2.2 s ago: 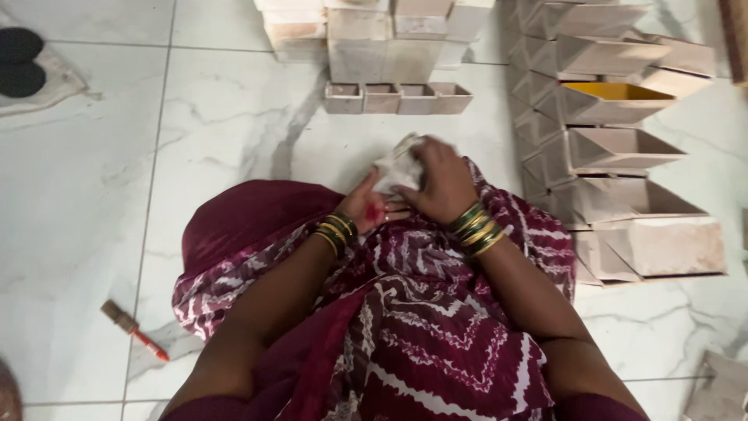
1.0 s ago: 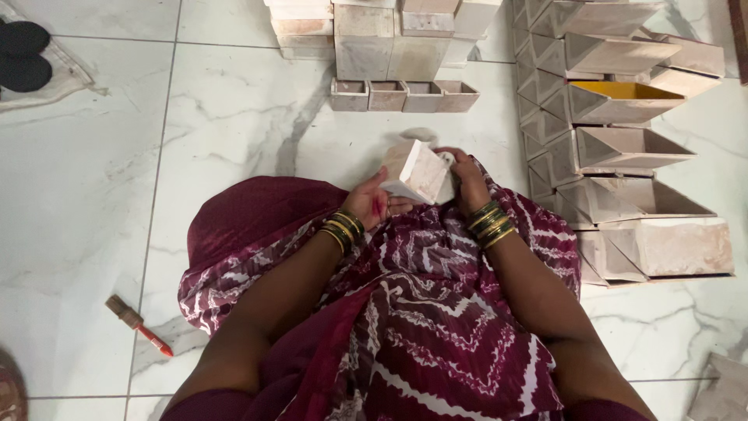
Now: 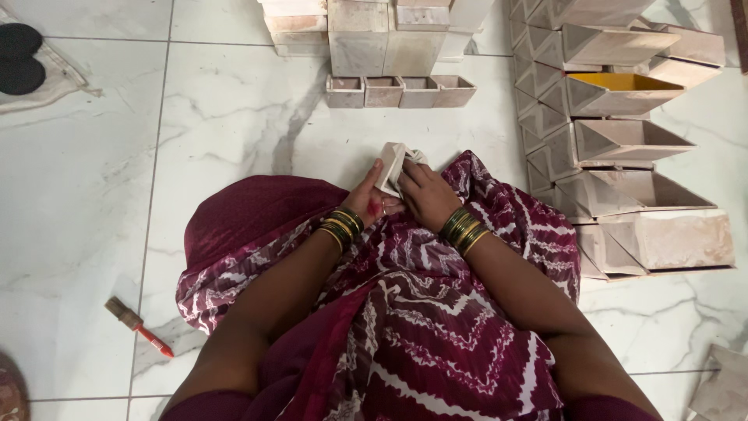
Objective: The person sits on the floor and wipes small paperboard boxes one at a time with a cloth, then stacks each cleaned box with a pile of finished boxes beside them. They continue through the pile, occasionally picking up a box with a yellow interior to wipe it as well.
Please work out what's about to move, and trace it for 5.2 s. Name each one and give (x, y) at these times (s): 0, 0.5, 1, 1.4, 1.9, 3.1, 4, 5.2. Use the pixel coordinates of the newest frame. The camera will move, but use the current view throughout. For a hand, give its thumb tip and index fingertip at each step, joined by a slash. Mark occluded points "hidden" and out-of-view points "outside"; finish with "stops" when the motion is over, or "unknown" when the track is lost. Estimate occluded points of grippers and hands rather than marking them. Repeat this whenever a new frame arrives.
small pale paperboard box: (393, 170) (364, 153) (348, 146) (360, 153) (362, 150) (309, 94) (315, 90) (301, 92)
crumpled off-white cloth: (414, 160) (451, 159) (443, 172) (442, 174) (427, 179) (411, 181) stops
left hand: (376, 162)/(391, 173) (361, 150)/(364, 156) (329, 149)/(331, 154) (357, 160)/(321, 136) (374, 172)/(340, 127) (312, 96)/(288, 73) (324, 105)/(319, 82) (271, 88)/(282, 97)
right hand: (404, 195)/(396, 172) (474, 144)/(466, 147) (457, 145)/(455, 159) (457, 146)/(453, 160) (431, 157)/(432, 170) (407, 178)/(415, 185) (406, 179)/(414, 182) (411, 174)/(413, 179)

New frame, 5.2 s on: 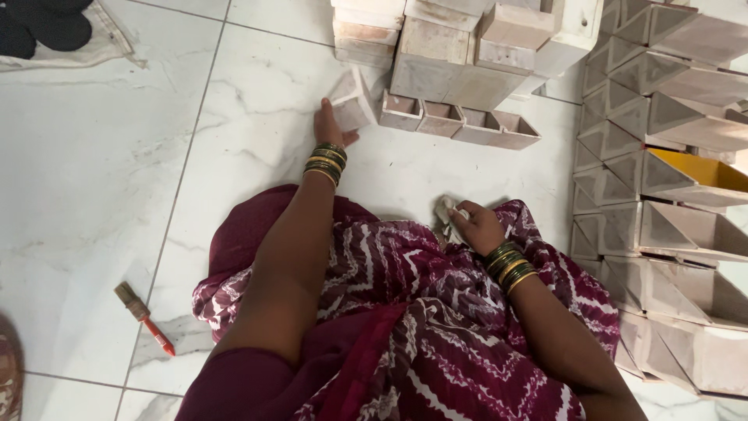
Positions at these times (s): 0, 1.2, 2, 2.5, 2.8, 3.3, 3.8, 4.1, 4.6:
left hand: (323, 92)/(330, 102) (358, 122)/(332, 102) (368, 116)/(322, 87) (364, 124)/(314, 94) (366, 109)/(310, 91) (375, 117)/(327, 89) (374, 111)/(339, 85) (370, 116)/(341, 83) (369, 114)/(347, 104)

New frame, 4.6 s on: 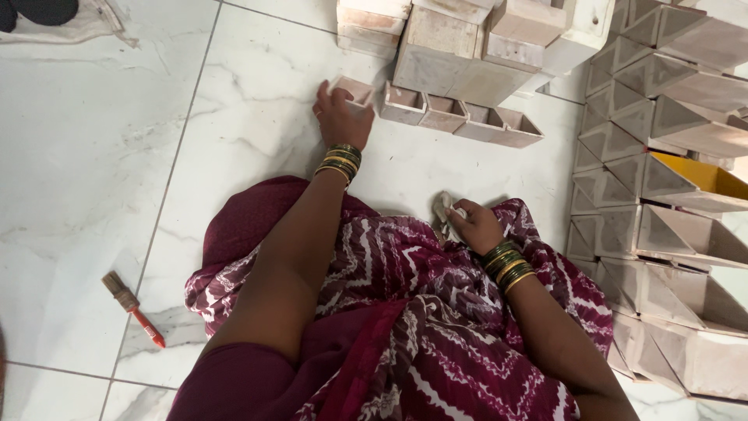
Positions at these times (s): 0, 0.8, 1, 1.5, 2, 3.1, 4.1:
left hand: (370, 106)/(348, 94) (331, 102)/(309, 81) (333, 99)/(320, 83) (338, 93)/(328, 95) (353, 93)/(347, 93) (360, 97)/(337, 87) (369, 101)/(333, 67)

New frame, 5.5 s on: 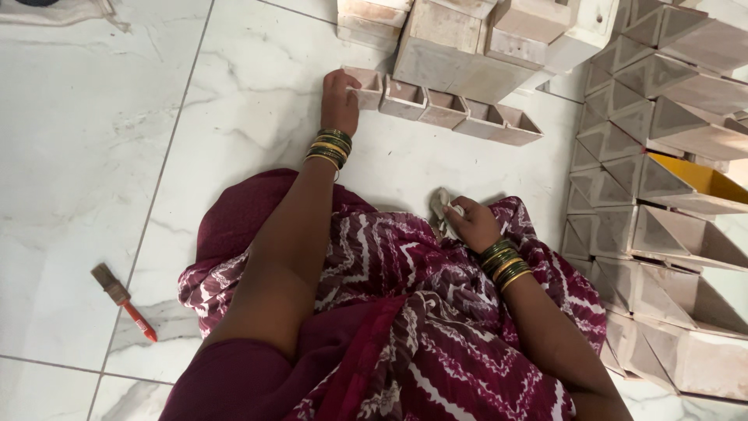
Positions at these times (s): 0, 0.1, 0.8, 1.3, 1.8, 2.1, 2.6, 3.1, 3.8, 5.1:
crumpled off-white cloth: (441, 208) (441, 209) (442, 208) (443, 208) (442, 208) (442, 208) (443, 209) (435, 210) (456, 224) (464, 214)
left hand: (350, 93)/(356, 81) (350, 94)/(359, 83) (354, 96)/(361, 85) (360, 94)/(360, 78) (376, 92)/(332, 67) (381, 91)/(336, 69) (380, 97)/(336, 76) (377, 110)/(333, 88) (367, 133)/(343, 125) (355, 82)/(323, 64)
right hand: (445, 208)/(449, 208) (445, 209)/(449, 208) (446, 209)/(449, 209) (446, 210)/(449, 210) (445, 209)/(449, 208) (445, 210)/(449, 211) (443, 213)/(448, 208) (435, 228)/(438, 196) (465, 227)/(464, 216) (471, 208)/(467, 191)

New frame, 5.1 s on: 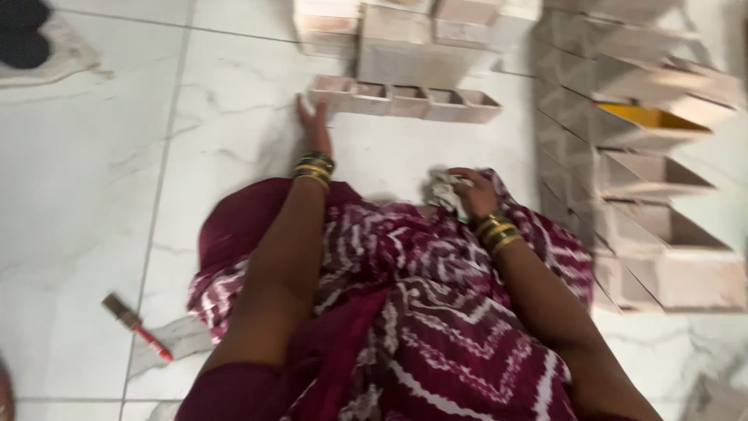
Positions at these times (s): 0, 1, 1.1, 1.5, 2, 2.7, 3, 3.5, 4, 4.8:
crumpled off-white cloth: (445, 192) (716, 249) outside hidden hidden hidden hidden (429, 221) (461, 217) (452, 195)
long triangular paperboard box: (647, 174) (647, 174) (647, 174) (647, 174) (647, 174) (642, 177) (644, 168) (419, 193) (420, 193) (432, 207)
left hand: (323, 86)/(292, 77) (357, 174)/(374, 173) (351, 168)/(370, 167) (354, 171)/(373, 169) (357, 173)/(375, 170) (359, 171)/(374, 169) (364, 173)/(376, 168) (383, 177)/(397, 176) (395, 189)/(403, 171) (408, 194)/(422, 180)
right hand: (451, 185)/(444, 170) (744, 261)/(740, 245) outside (625, 246)/(672, 228) (630, 249)/(663, 235) (623, 192)/(641, 166) (638, 180)/(652, 168) (443, 225)/(432, 209) (477, 231)/(480, 201) (419, 228)/(414, 216)

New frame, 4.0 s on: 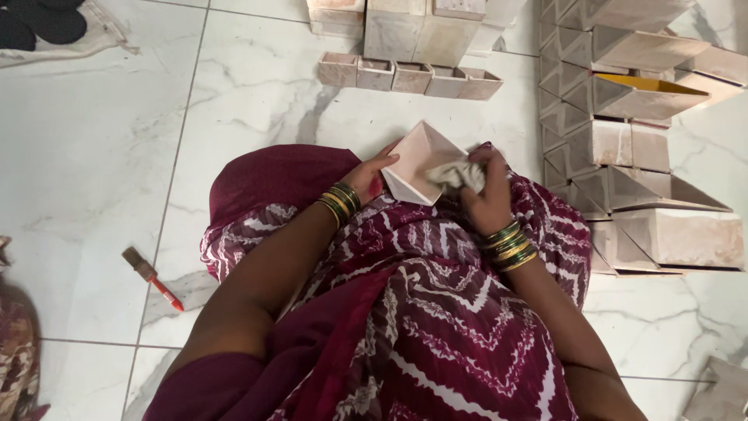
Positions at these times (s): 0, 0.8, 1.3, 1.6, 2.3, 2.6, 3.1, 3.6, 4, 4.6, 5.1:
crumpled off-white cloth: (456, 175) (450, 161) (421, 180) (433, 170) (428, 183) (471, 167) (465, 165) (469, 173) (461, 182) (455, 184) (454, 186)
long triangular paperboard box: (421, 163) (431, 174) (437, 183) (428, 177) (431, 171) (377, 130) (416, 172) (410, 153) (390, 127) (379, 119) (356, 113)
left hand: (396, 156)/(405, 142) (407, 158)/(422, 149) (411, 164)/(419, 162) (408, 162)/(421, 149) (403, 158)/(414, 145) (353, 130)/(356, 130) (398, 159)/(412, 149) (387, 138)/(397, 148) (365, 116)/(362, 124) (387, 147)/(393, 139) (366, 137)/(362, 123)
right hand: (471, 190)/(474, 159) (418, 193)/(413, 181) (420, 191)/(418, 175) (441, 182)/(436, 171) (444, 191)/(436, 188) (498, 163)/(484, 156) (484, 156)/(476, 153) (482, 154)/(485, 158) (475, 160)/(478, 164) (465, 163)/(468, 169) (464, 164)/(467, 170)

